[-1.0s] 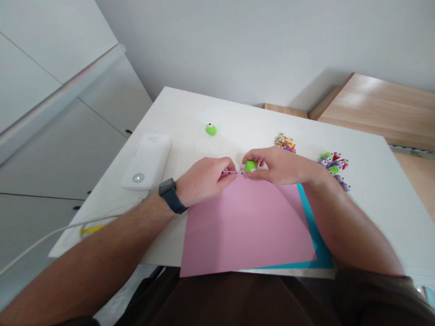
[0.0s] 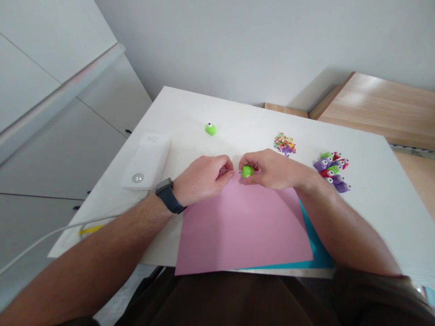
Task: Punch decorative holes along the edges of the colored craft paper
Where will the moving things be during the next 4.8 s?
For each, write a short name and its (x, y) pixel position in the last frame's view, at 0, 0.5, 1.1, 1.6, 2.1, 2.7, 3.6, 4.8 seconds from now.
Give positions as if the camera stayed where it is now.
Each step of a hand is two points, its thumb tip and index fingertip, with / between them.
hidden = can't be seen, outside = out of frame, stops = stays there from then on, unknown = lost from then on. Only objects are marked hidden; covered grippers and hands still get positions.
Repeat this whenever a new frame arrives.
left hand: (233, 172)/(232, 173) (234, 175)/(234, 175) (248, 191)/(240, 168) (233, 177)/(238, 164) (230, 174)/(237, 166) (234, 180)/(240, 165) (244, 187)/(237, 172) (244, 186)/(238, 172)

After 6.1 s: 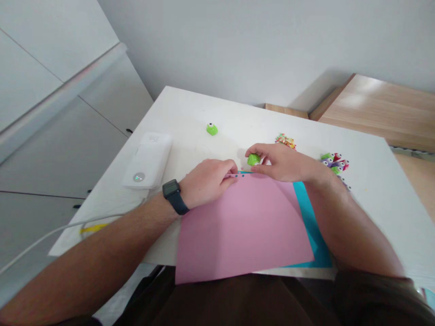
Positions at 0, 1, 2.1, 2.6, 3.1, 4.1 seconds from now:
green one-eyed craft punch: (254, 160) (238, 159) (273, 143) (285, 139) (310, 162) (312, 170)
left hand: (236, 178)/(235, 176) (235, 183)/(237, 185) (234, 180)/(236, 179) (235, 180)/(236, 179) (231, 180)/(238, 175) (226, 166)/(233, 167)
right hand: (253, 168)/(246, 159) (238, 157)/(237, 161) (266, 140)/(269, 146) (282, 139)/(284, 143) (312, 166)/(308, 158) (223, 144)/(225, 128)

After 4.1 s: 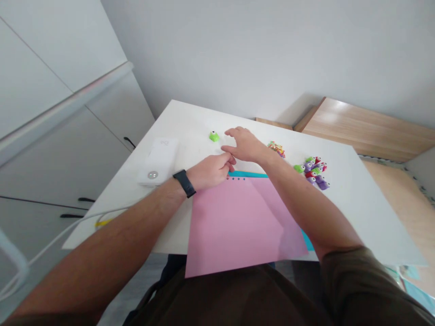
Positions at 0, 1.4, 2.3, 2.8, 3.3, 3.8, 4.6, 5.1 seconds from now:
green one-eyed craft punch: (214, 137) (257, 170) (254, 173) (254, 174) (251, 175) (250, 174) (251, 176) (252, 178)
left hand: (229, 165)/(234, 167) (238, 158)/(234, 169) (237, 175)/(233, 169) (235, 182)/(237, 176) stops
right hand: (225, 148)/(226, 135) (257, 169)/(258, 164) (254, 173)/(254, 168) (256, 179)/(252, 170) (257, 177)/(247, 169) (258, 175)/(247, 168) (255, 181)/(246, 173) (258, 184)/(248, 177)

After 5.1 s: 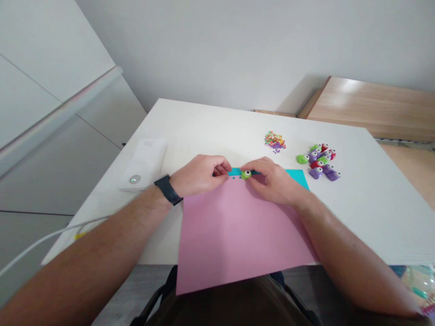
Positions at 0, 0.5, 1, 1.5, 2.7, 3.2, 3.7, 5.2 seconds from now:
pink craft paper sheet: (243, 230) (242, 229) (242, 228) (241, 228) (242, 224) stops
left hand: (227, 177)/(231, 174) (227, 177)/(231, 173) (227, 176)/(231, 173) (227, 176)/(232, 173) (226, 173)/(231, 172) (225, 172)/(231, 172) (225, 172)/(231, 172) (227, 169)/(229, 167)
right hand: (254, 180)/(241, 173) (253, 181)/(241, 174) (252, 181)/(240, 174) (252, 181)/(240, 173) (251, 177)/(243, 171) (250, 178)/(243, 170) (252, 180)/(243, 170) (254, 170)/(247, 164)

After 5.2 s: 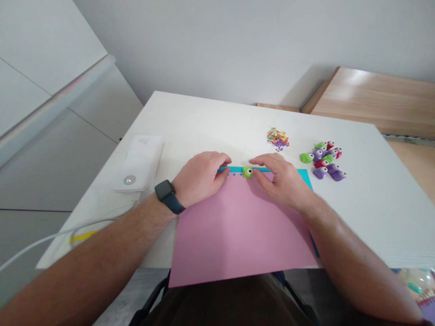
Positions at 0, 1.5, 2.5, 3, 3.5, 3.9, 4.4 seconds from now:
left hand: (227, 169)/(230, 167) (231, 172)/(228, 175) (230, 172)/(228, 175) (232, 171)/(229, 173) (242, 180)/(254, 174) (242, 179)/(252, 176) (243, 180)/(250, 177)
right hand: (256, 172)/(249, 165) (257, 173)/(249, 167) (254, 178)/(247, 177) (253, 178)/(247, 178) (253, 179)/(249, 182) stops

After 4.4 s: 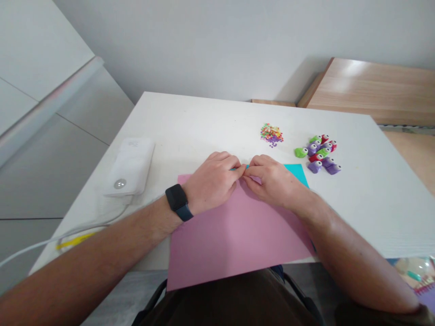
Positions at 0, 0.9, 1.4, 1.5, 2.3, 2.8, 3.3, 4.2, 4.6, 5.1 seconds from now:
left hand: (236, 178)/(244, 175) (229, 175)/(236, 162) (229, 174)/(236, 167) (229, 174)/(236, 168) (226, 173)/(231, 171) (225, 173)/(231, 171) (225, 173)/(231, 171) (233, 177)/(242, 165) (231, 174)/(236, 166) (231, 173)/(235, 169)
right hand: (245, 177)/(244, 182) (245, 174)/(238, 166) (244, 175)/(237, 167) (244, 175)/(238, 168) (247, 173)/(241, 167) (247, 174)/(240, 169) stops

